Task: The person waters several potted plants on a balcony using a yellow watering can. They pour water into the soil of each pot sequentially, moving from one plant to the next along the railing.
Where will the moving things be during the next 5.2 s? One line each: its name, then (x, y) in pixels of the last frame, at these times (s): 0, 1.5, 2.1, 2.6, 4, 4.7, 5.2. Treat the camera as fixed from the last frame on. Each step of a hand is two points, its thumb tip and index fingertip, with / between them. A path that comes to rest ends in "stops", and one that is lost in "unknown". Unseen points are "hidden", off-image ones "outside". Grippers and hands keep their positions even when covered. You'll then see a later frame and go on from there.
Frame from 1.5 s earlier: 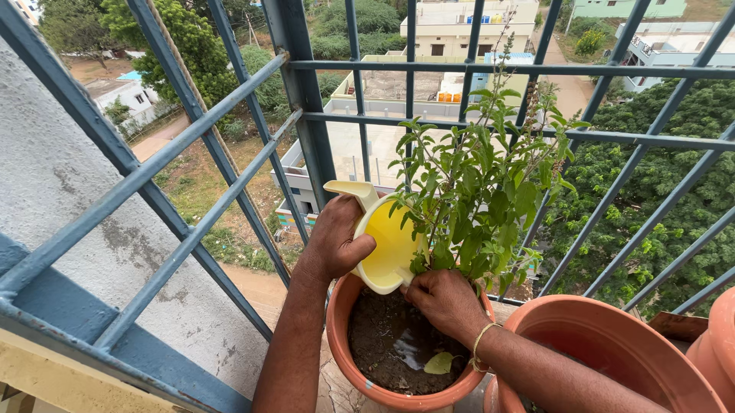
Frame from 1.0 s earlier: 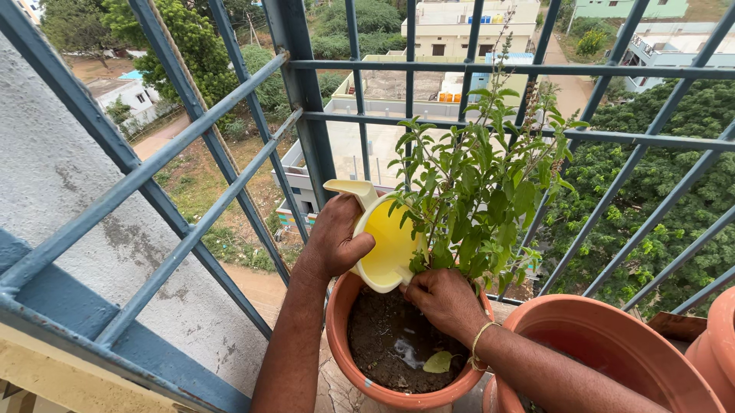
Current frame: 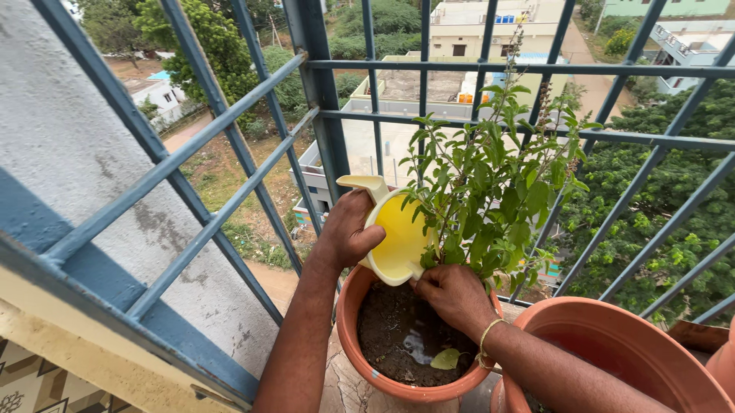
left hand: (377, 231)/(393, 194) (388, 223)/(393, 203) stops

